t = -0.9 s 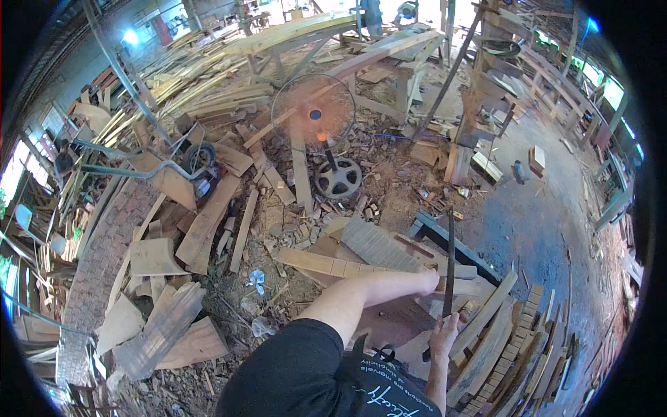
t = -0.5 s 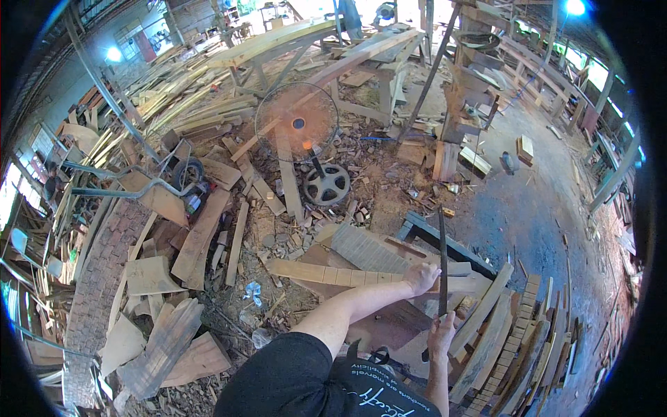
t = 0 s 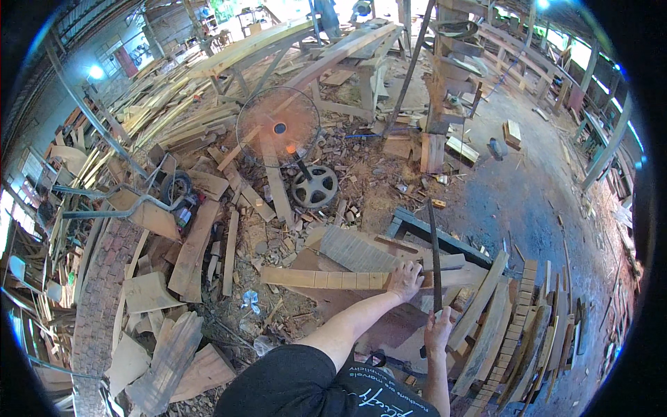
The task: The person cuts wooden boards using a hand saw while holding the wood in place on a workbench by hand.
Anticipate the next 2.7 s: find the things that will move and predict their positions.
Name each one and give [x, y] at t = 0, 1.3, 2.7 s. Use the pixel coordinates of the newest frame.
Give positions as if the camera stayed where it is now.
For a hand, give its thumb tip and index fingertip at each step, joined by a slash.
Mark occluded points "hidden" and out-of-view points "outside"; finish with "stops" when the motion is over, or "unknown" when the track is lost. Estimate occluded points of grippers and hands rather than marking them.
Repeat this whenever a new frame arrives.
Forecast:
hand saw with long dark blade: [437, 271] [429, 284] [427, 284]
left hand: [421, 278]/[417, 270] [412, 266]/[407, 264] [410, 268]/[406, 265]
right hand: [433, 314]/[441, 311] [421, 326]/[430, 326] [423, 333]/[431, 331]

